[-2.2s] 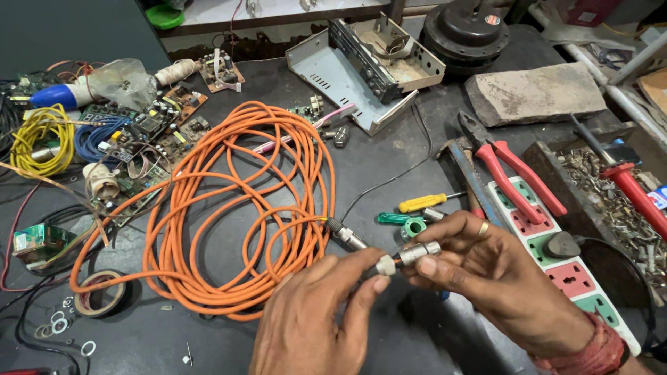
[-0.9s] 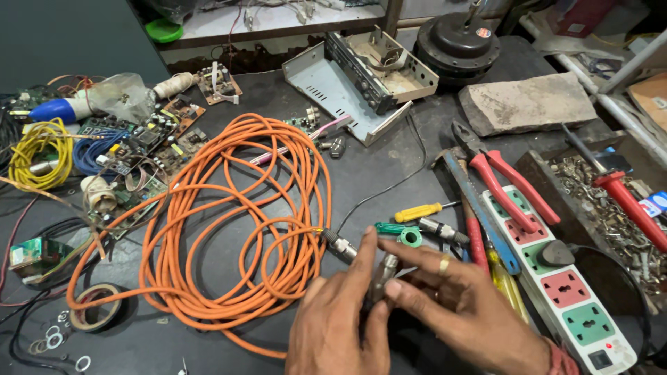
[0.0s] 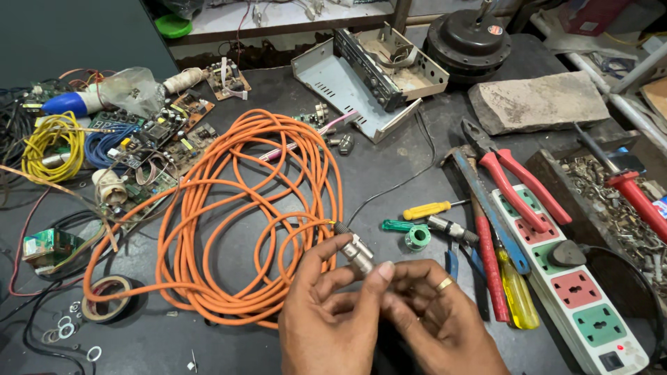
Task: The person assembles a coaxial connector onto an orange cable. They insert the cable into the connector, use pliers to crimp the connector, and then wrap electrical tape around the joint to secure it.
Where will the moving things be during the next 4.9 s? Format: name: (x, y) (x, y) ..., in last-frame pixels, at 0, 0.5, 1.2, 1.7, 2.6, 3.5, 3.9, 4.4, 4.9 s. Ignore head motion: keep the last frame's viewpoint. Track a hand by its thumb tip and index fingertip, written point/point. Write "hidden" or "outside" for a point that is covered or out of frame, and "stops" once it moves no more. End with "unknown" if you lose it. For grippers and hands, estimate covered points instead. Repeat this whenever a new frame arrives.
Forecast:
coiled orange cable: (253, 220) (268, 226) stops
silver metal connector: (360, 258) (376, 263) (376, 262) (384, 268) (373, 260) (379, 263) (381, 263) stops
left hand: (383, 266)/(348, 237) (369, 265)/(356, 242) (373, 268)/(364, 242) (384, 272)/(374, 243) (373, 266)/(367, 234) (376, 264)/(372, 232) (380, 267)/(376, 236) stops
right hand: (389, 307)/(387, 277) (402, 291)/(402, 264) (406, 286)/(400, 278) (412, 270)/(398, 291) (408, 281)/(392, 289) (394, 294)/(397, 272) (407, 284)/(393, 277) (415, 267)/(403, 289) (413, 267)/(397, 300)

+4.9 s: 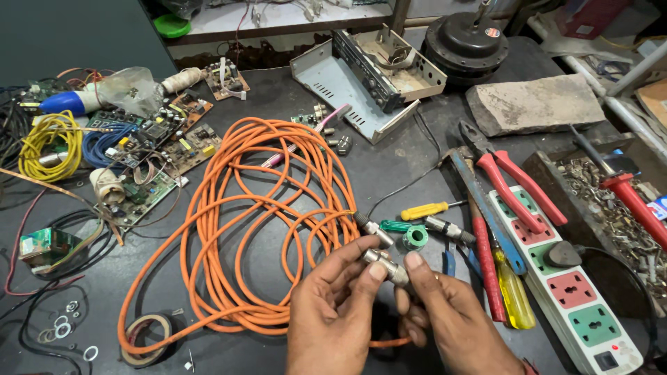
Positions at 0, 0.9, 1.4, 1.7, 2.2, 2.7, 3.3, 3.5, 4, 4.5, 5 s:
silver metal connector: (386, 267) (376, 266) (378, 267) (383, 267) (367, 268) (375, 264) (371, 261) (388, 264) (380, 265) (373, 266) (369, 262)
left hand: (381, 269)/(380, 241) (383, 264)/(379, 253) (384, 268)/(380, 254) (387, 271)/(387, 261) (375, 266)/(370, 252) (378, 263)/(376, 253) (375, 260)/(374, 249) (384, 262)/(389, 251) (381, 263)/(384, 251) (378, 264)/(375, 257) (371, 261)/(368, 255)
right hand: (414, 268)/(398, 301) (399, 286)/(397, 280) (409, 277)/(389, 288) (410, 279)/(397, 276) (396, 277)/(378, 289) (401, 276)/(385, 289) (398, 282)/(380, 292) (407, 265)/(401, 310) (407, 278)/(393, 304) (398, 277)/(383, 279) (389, 283)/(379, 283)

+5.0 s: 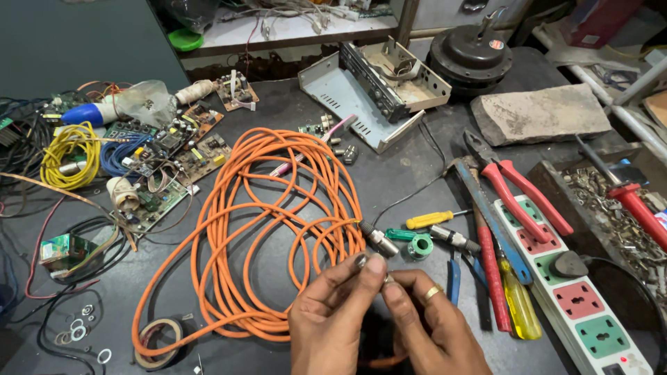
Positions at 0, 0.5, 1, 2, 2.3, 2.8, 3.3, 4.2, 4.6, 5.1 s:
coiled orange cable: (276, 235) (279, 231) (280, 232) (275, 232) (275, 232) (274, 233) (263, 239) (269, 235) (271, 231) (278, 227)
silver metal connector: (373, 270) (394, 274) (393, 272) (390, 272) (386, 269) (382, 269) (382, 273) (378, 270) (383, 268) hidden
roll of black electrical tape: (158, 344) (158, 344) (158, 344) (158, 344) (158, 344) (158, 344) (158, 344) (170, 334) (116, 342) (371, 271)
left hand: (374, 268)/(372, 262) (392, 269)/(394, 262) (387, 270)/(393, 261) (382, 268)/(387, 258) (381, 267)/(383, 257) (380, 265)/(389, 262) (376, 272)/(384, 264) (159, 345)/(116, 309) (117, 344)/(80, 321) (373, 279)/(351, 228)
right hand: (393, 291)/(383, 290) (413, 276)/(396, 307) (410, 275)/(399, 313) (410, 272)/(390, 305) (410, 276)/(396, 307) (403, 279)/(394, 308) (401, 276)/(387, 311) (370, 313)/(381, 268) (377, 304)/(388, 260) (405, 283)/(389, 270)

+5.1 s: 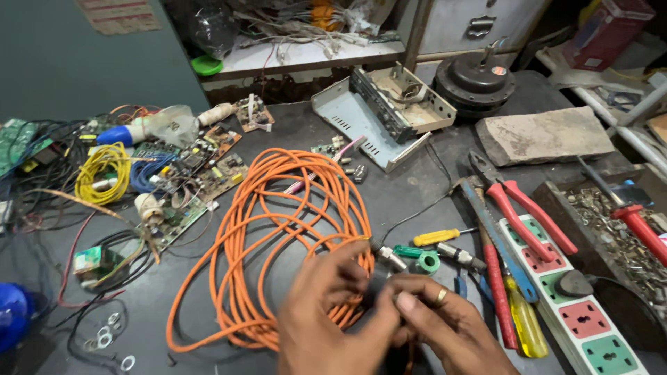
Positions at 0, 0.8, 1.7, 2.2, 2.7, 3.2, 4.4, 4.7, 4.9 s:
roll of black electrical tape: (373, 292) (394, 271) (397, 283) (397, 288) (412, 323) (426, 323) (430, 313) (428, 332) (428, 336)
left hand: (376, 300)/(355, 252) (398, 296)/(393, 264) (399, 313)/(365, 239) (377, 288)/(377, 275) (363, 282)/(356, 283) (357, 269)/(329, 236) (373, 287)/(377, 282) (376, 291)/(385, 281) (384, 297)/(389, 285)
right hand: (407, 305)/(392, 292) (410, 310)/(396, 292) (418, 313)/(408, 294) (410, 317)/(399, 310) (401, 337)/(418, 334) (412, 300)/(405, 309) (419, 291)/(405, 270) (409, 298)/(403, 303) (405, 298)/(394, 304)

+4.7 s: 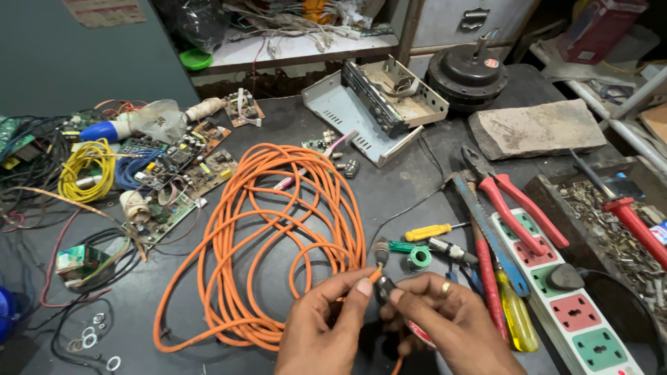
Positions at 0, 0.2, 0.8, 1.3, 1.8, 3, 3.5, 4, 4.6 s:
roll of black electrical tape: (420, 329) (419, 334) (421, 334) (420, 327) (422, 331) (408, 291) (406, 251) (391, 253) (388, 264)
left hand: (367, 287)/(376, 277) (375, 293)/(381, 280) (384, 298)/(364, 262) (373, 295)/(376, 277) (373, 300)/(363, 264) (364, 286)/(367, 274) (391, 301)/(388, 289) (397, 304)/(392, 288) (397, 308)/(395, 294)
right hand: (401, 294)/(395, 298) (397, 293)/(386, 300) (399, 295)/(387, 299) (402, 294)/(388, 293) (403, 292)/(391, 293) (441, 266)/(401, 271) (424, 258)/(400, 246) (408, 258)/(395, 257) (402, 263)/(391, 265)

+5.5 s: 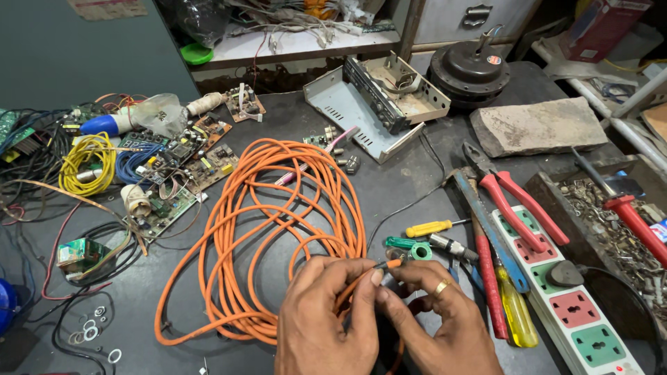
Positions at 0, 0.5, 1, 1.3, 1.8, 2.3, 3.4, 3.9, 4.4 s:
roll of black electrical tape: (388, 308) (388, 299) (408, 258) (407, 259) (398, 272) (387, 275) (405, 268) (400, 254) (394, 267)
left hand: (369, 278)/(366, 268) (357, 276)/(358, 257) (379, 301)/(386, 282) (399, 305)/(395, 288) (403, 303)/(401, 283) (371, 276)/(367, 261) (363, 295)/(377, 266) (379, 295)/(386, 272) (392, 295)/(401, 277)
right hand: (385, 304)/(390, 280) (391, 317)/(385, 308) (439, 265)/(402, 260) (423, 263)/(401, 258) (415, 266)/(416, 258) (414, 281)/(423, 279) (430, 278)/(408, 268) (414, 263)/(401, 258) (415, 264)/(402, 262)

